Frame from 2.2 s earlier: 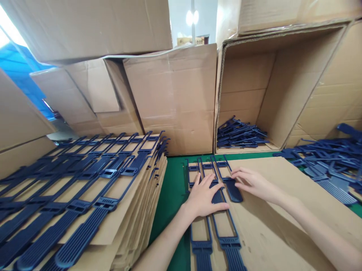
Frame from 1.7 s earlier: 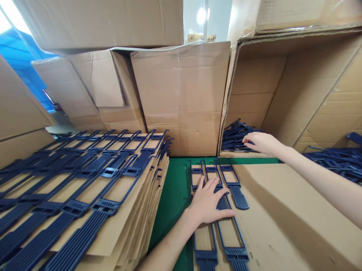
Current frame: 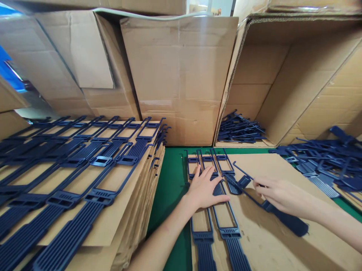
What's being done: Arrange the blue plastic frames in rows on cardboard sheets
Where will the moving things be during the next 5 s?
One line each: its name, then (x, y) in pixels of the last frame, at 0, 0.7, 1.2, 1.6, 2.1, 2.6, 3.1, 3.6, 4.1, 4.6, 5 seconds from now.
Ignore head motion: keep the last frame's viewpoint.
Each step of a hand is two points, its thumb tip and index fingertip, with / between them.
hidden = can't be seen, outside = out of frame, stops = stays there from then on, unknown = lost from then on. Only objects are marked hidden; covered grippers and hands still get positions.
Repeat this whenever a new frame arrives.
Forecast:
long blue plastic frame: (266, 204) (263, 204) (268, 221) (264, 219) (255, 221) (259, 222) (266, 224) (269, 231) (260, 223) (256, 224) (255, 223)
right hand: (264, 192)/(263, 200) (265, 217)/(262, 207) (281, 222)/(277, 218) (276, 218)/(272, 211) (268, 225)/(263, 216) (272, 224)/(268, 217) (280, 227)/(277, 221) (281, 232)/(280, 225) (271, 224)/(269, 219) (266, 226)/(263, 222) (266, 224)/(264, 220)

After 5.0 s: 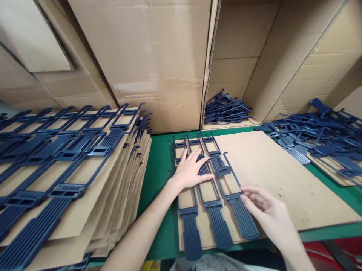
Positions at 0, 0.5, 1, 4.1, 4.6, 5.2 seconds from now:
right hand: (242, 196)/(242, 192) (243, 194)/(241, 189) (242, 197)/(239, 193) (223, 134)/(214, 131) (222, 130)/(220, 127) (227, 124)/(224, 124)

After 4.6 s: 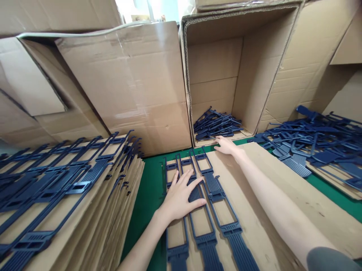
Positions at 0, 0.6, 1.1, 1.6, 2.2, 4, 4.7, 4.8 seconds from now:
short blue plastic frame: hidden (217, 138) (219, 138) (225, 138) (224, 139) (234, 167) (226, 168) (227, 168)
right hand: (216, 146)/(214, 144) (219, 140)/(217, 140) (232, 134)/(230, 133) (233, 138)/(231, 135) (232, 136)/(230, 133) (235, 159)/(235, 160) (228, 161)/(230, 164) (229, 159)/(230, 161)

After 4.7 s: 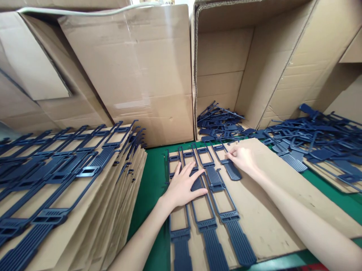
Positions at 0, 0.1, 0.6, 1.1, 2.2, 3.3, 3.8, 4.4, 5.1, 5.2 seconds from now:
long blue plastic frame: hidden hidden hidden hidden (229, 141) (227, 141) (233, 137) (291, 154) (302, 173) (302, 173)
right hand: (229, 154)/(230, 157) (230, 153)/(231, 155) (222, 158)/(223, 159) (218, 160)/(215, 157) (217, 162)/(214, 161) (236, 147)/(234, 145) (250, 134)/(247, 136) (266, 132)/(270, 139) unknown

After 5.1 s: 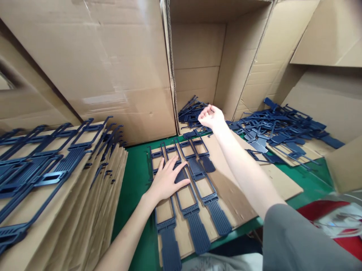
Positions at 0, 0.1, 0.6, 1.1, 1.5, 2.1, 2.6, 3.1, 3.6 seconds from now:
long blue plastic frame: (263, 156) (263, 156) (261, 160) (261, 161) (226, 169) (226, 167) (241, 167) (239, 176) (233, 189)

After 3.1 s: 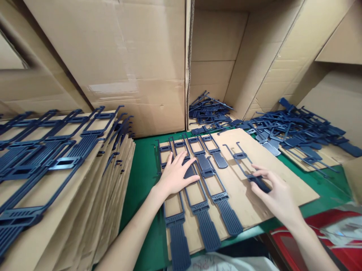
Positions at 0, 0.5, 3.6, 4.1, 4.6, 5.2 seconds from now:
long blue plastic frame: (251, 175) (245, 189) (234, 196) stops
long blue plastic frame: hidden hidden (243, 123) (238, 126) (235, 122) (263, 104)
right hand: (253, 182)/(255, 177) (250, 198)/(247, 194) unknown

